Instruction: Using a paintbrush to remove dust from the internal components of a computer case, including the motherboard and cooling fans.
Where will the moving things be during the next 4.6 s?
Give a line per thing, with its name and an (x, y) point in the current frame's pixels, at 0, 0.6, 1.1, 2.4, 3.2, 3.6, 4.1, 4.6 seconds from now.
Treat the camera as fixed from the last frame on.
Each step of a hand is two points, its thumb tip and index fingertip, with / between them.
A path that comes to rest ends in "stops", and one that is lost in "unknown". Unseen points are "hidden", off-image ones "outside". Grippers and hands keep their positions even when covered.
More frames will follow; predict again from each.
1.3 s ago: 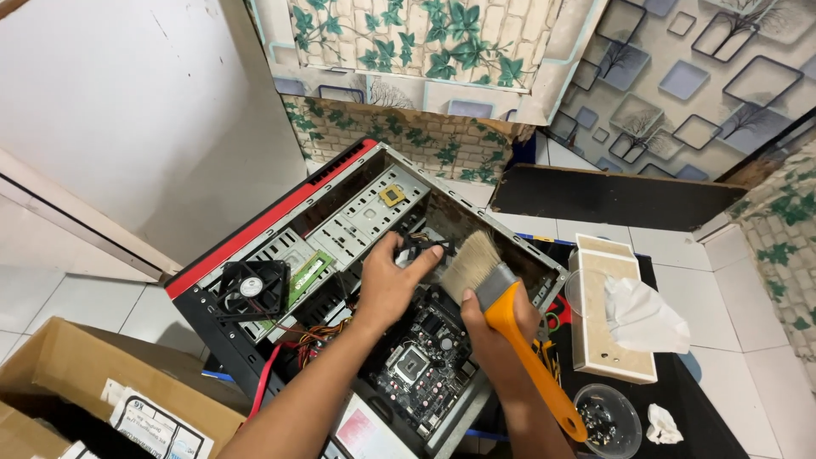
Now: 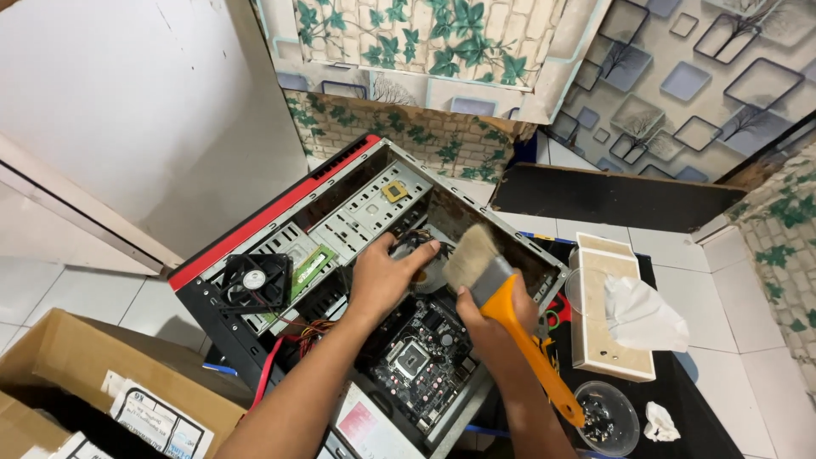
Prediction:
orange-handled paintbrush: (505, 311) (511, 309) (514, 315) (521, 307) (520, 307) (538, 316) (529, 308) (534, 307)
round CPU cooler with fan and heatsink: (423, 263) (429, 271) (428, 273) (432, 260) (433, 258) (433, 253) (435, 262) (443, 267)
left hand: (439, 245)/(397, 242) (450, 261)/(409, 242) (450, 258)/(406, 241) (442, 246)/(400, 231) (451, 255)/(417, 251) (432, 237)/(402, 243) (425, 229)/(437, 250) (438, 238)/(433, 250)
right hand: (461, 295)/(487, 278) (473, 285)/(498, 292) (474, 292)/(514, 280) (475, 285)/(498, 280) (482, 283)/(502, 280) (488, 292)/(487, 289) (482, 281)/(491, 293) (488, 275)/(491, 288)

